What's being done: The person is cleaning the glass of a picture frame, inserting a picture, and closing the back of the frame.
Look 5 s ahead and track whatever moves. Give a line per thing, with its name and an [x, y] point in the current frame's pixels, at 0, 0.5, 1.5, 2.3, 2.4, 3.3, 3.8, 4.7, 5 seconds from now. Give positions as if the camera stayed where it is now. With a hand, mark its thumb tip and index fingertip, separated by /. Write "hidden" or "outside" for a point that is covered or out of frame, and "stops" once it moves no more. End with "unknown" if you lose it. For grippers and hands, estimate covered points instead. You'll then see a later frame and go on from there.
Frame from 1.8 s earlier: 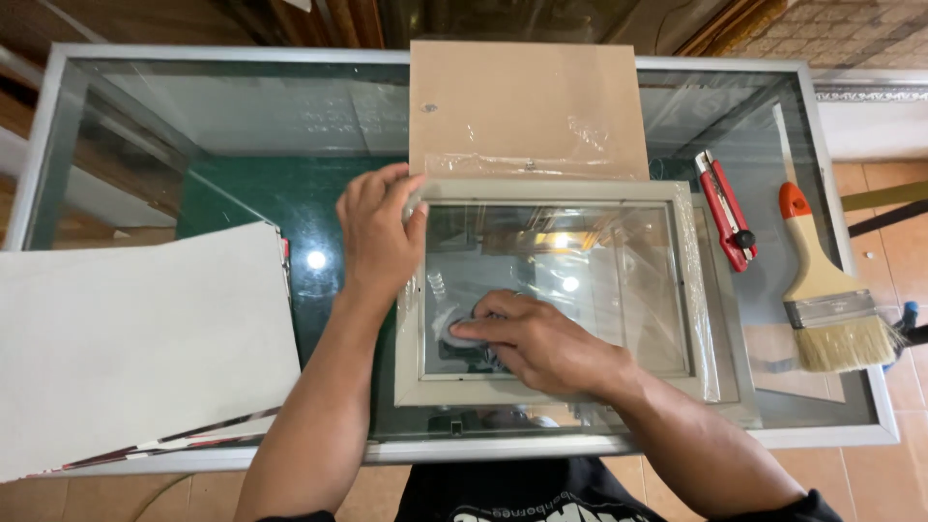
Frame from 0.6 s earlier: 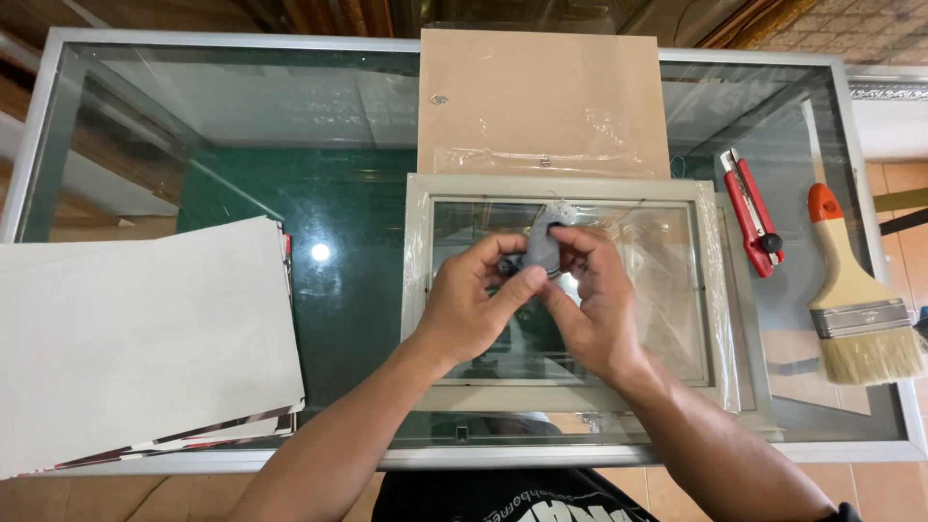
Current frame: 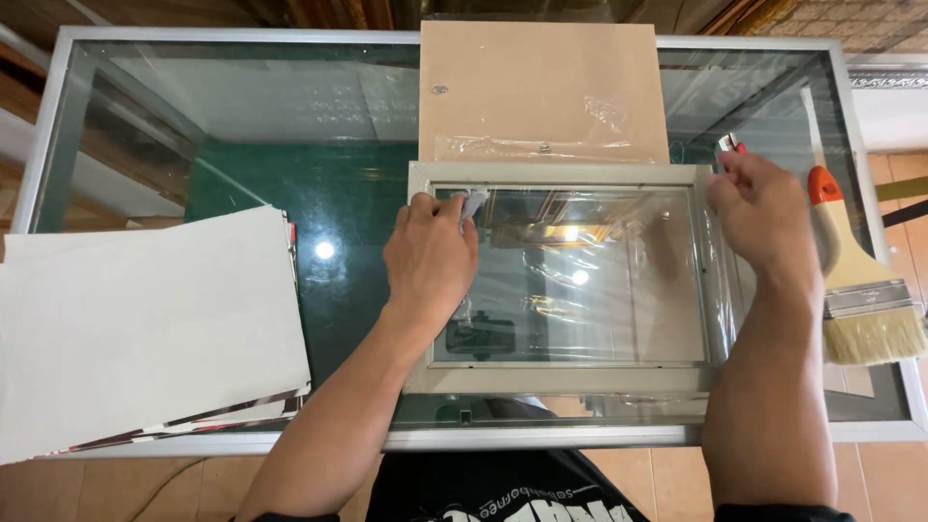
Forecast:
small gray cleaning cloth: [470, 209] [468, 199] [525, 211] [633, 203] [663, 209] [686, 253] [692, 341] [467, 351] [551, 343]
left hand: [464, 226]/[458, 204] [465, 224]/[457, 209] [517, 233]/[507, 218] [636, 234]/[629, 236] [656, 228]/[650, 228] [671, 265]/[663, 271] [663, 341]/[664, 345] [452, 343]/[444, 355] [544, 322]/[537, 332]
right hand: [717, 185]/[723, 164] [700, 188]/[705, 162] [698, 189]/[702, 163] [690, 190]/[697, 166] stops

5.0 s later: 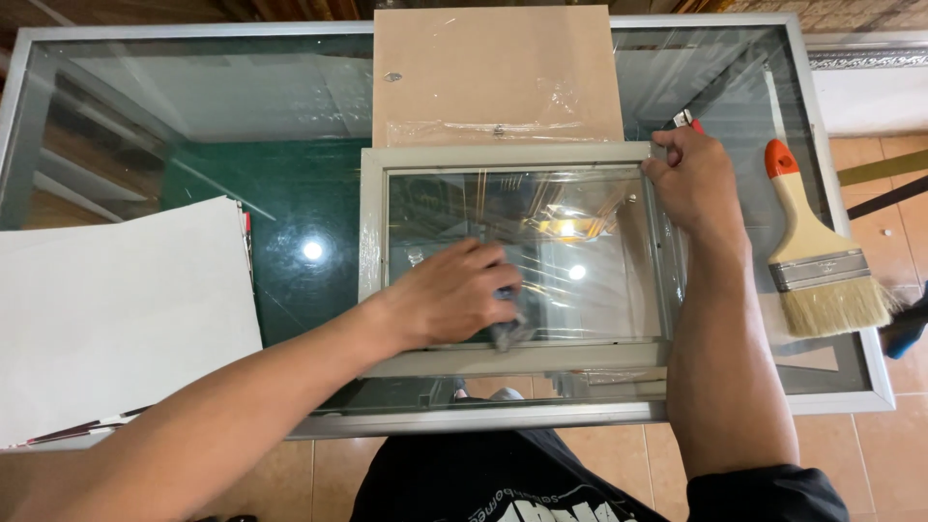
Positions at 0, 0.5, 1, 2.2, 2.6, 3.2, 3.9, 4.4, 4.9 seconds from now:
small gray cleaning cloth: [508, 319] [594, 225] [423, 220] [464, 176] [614, 166] [489, 244] [615, 175] [409, 196] [608, 167]
left hand: [500, 299]/[495, 309] [576, 254]/[571, 258] [443, 253]/[430, 248] [486, 205]/[471, 191] [624, 202]/[619, 200] [483, 287]/[487, 257] [625, 214]/[616, 210] [417, 225]/[403, 206] [617, 203]/[610, 204]

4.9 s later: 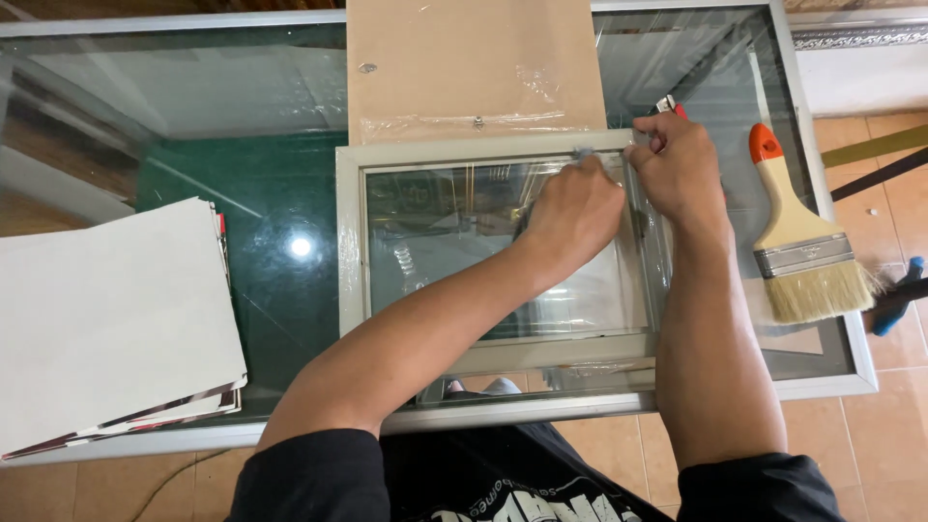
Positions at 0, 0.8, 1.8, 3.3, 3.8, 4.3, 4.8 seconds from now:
small gray cleaning cloth: [586, 157] [494, 183] [428, 226] [627, 171] [600, 123] [601, 131] [616, 139]
left hand: [596, 192]/[589, 194] [484, 212]/[494, 193] [427, 253]/[422, 236] [620, 205]/[615, 205] [602, 148]/[587, 129] [580, 144]/[584, 129] [351, 156]/[343, 147]
right hand: [633, 154]/[637, 131] [629, 154]/[636, 132] [630, 158]/[635, 135] [637, 157]/[641, 133] [658, 112]/[666, 94] [607, 143]/[601, 107] [615, 145]/[616, 113]

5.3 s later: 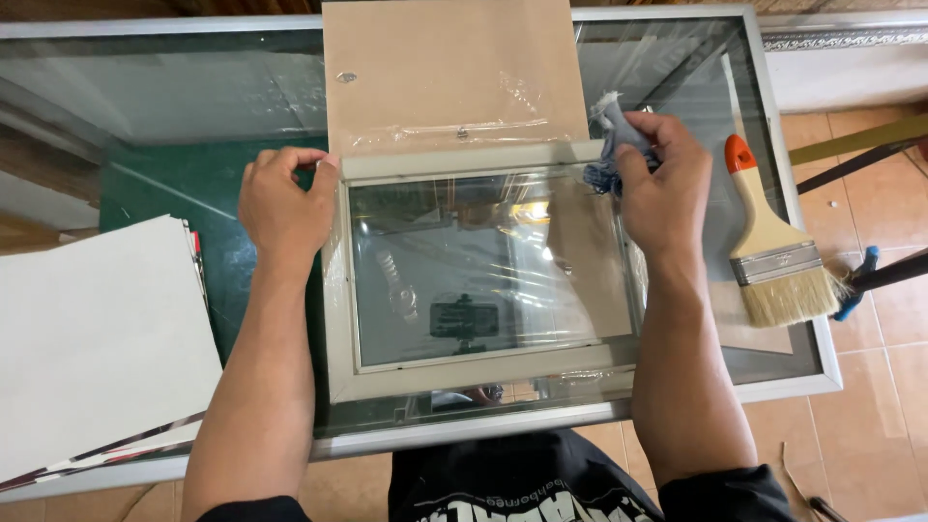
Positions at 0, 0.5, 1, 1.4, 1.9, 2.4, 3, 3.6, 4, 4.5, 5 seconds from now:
small gray cleaning cloth: [615, 142] [525, 189] [467, 194] [498, 201] [509, 191] [393, 211] [569, 184] [543, 203] [457, 204] [550, 198] [359, 205]
right hand: [622, 154]/[623, 118] [529, 216]/[524, 200] [485, 223]/[476, 202] [500, 238]/[501, 221] [523, 217]/[518, 194] [397, 240]/[395, 226] [561, 210]/[567, 194] [551, 223]/[549, 200] [458, 246]/[456, 225] [561, 228]/[559, 199] [374, 215]/[364, 209]

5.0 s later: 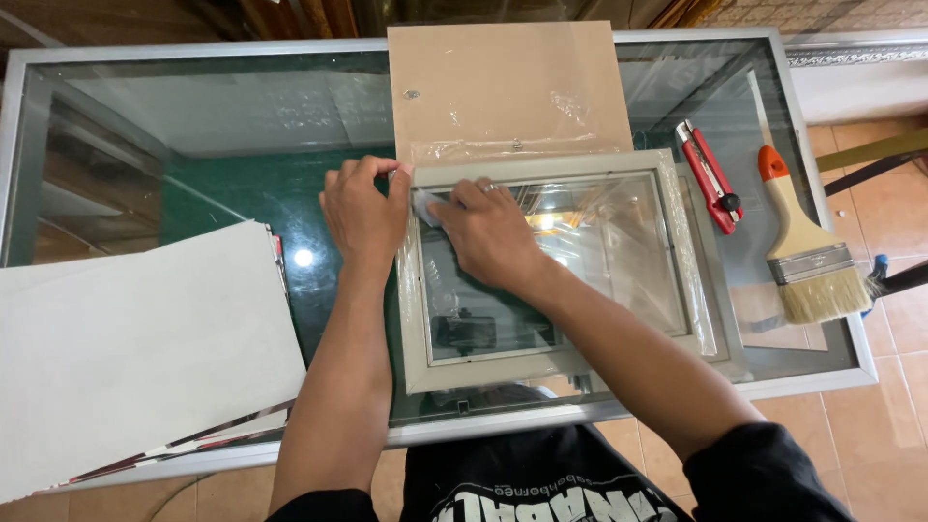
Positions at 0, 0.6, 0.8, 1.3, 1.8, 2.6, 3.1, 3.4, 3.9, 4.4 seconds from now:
small gray cleaning cloth: [428, 207] [635, 243] [521, 233] [640, 194] [431, 211] [449, 324] [478, 260] [568, 229] [462, 217] [436, 204]
right hand: [442, 216]/[432, 212] [638, 271]/[639, 247] [515, 265]/[520, 233] [637, 214]/[642, 200] [453, 216]/[432, 213] [477, 325]/[446, 323] [490, 288]/[476, 257] [580, 257]/[570, 231] [480, 252]/[471, 217] [461, 221]/[439, 202]

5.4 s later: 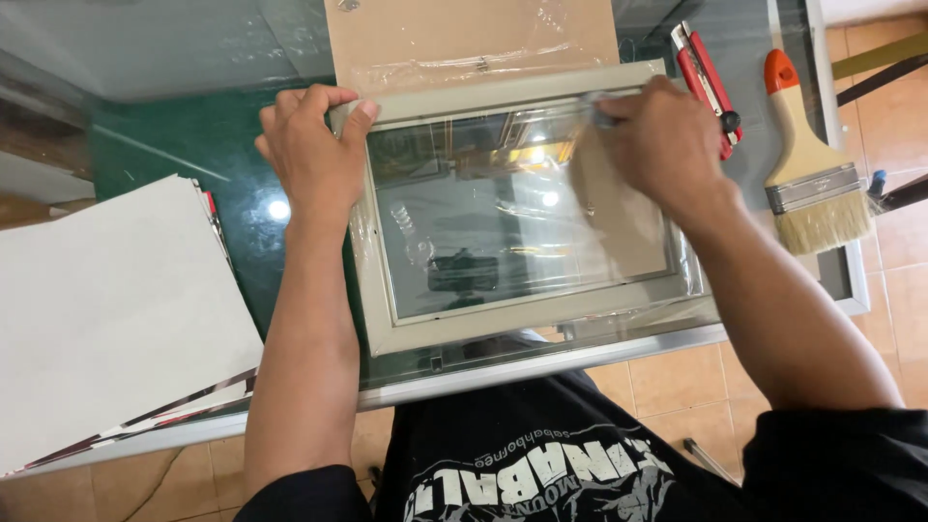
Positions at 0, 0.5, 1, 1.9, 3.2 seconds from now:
small gray cleaning cloth: [597, 110] [631, 113] [653, 252] [481, 228] [425, 202]
left hand: [370, 108]/[355, 103] [570, 76]/[543, 49] [573, 53]/[547, 53] [402, 349]/[356, 197] [399, 344]/[356, 190]
right hand: [613, 119]/[603, 106] [644, 107]/[645, 96] [677, 263]/[657, 252] [509, 247]/[483, 222] [454, 224]/[422, 198]

